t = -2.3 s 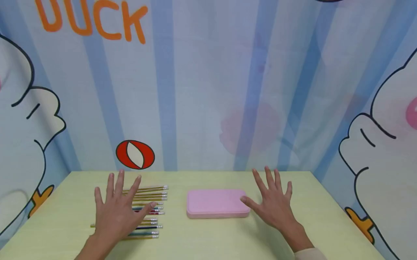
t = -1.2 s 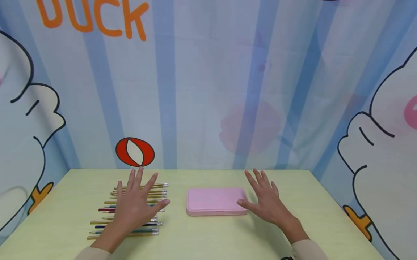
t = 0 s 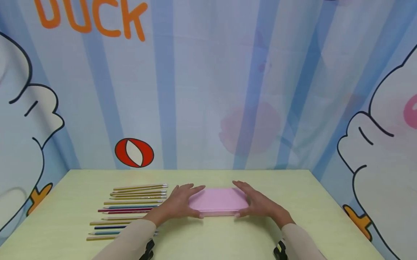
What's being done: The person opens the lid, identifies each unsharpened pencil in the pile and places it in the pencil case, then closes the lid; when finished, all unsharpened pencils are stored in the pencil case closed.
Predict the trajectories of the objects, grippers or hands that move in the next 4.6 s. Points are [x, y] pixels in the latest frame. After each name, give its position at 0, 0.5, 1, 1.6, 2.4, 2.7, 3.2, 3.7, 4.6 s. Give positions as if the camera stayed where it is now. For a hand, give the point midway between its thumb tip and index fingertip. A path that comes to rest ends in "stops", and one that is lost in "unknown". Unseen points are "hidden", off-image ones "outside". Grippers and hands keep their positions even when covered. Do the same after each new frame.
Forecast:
left hand: [204, 195] [205, 198] [206, 198] [206, 198] [206, 197] [206, 197] [206, 197] [204, 196] [195, 188]
right hand: [232, 192] [230, 194] [227, 197] [228, 197] [228, 197] [229, 196] [229, 195] [230, 190] [233, 176]

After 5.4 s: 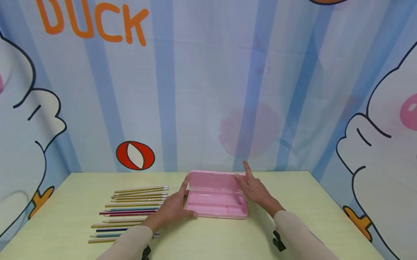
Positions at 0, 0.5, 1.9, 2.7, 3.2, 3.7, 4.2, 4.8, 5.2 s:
left hand: [195, 189] [201, 194] [200, 197] [200, 197] [200, 197] [198, 197] [188, 186] [158, 177] [150, 175]
right hand: [238, 164] [238, 164] [236, 196] stops

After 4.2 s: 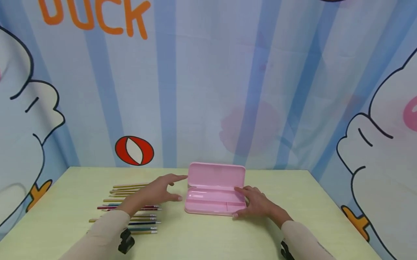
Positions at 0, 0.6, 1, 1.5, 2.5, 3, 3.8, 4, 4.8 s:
yellow unsharpened pencil: [139, 186] [139, 186] [139, 186] [139, 186] [139, 186] [141, 182] [143, 181] [143, 180] [143, 175]
left hand: [187, 183] [157, 174] [149, 171] [147, 173] [146, 178] [146, 178] [150, 178] [150, 178] [154, 171]

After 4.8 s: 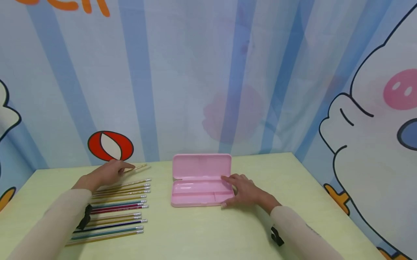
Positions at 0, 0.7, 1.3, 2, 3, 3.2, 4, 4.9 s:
yellow unsharpened pencil: [124, 173] [139, 169] [154, 176] [176, 181] [202, 183] [202, 185] [203, 189] [202, 190]
left hand: [137, 167] [151, 163] [165, 171] [184, 176] [200, 179] [201, 180] [205, 184] [200, 176]

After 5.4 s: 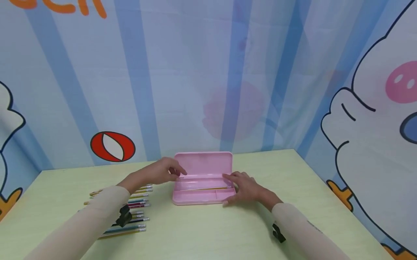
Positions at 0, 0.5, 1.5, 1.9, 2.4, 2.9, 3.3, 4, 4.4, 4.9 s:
left hand: [184, 173] [158, 169] [136, 180] [135, 182] [135, 182] [138, 182] stops

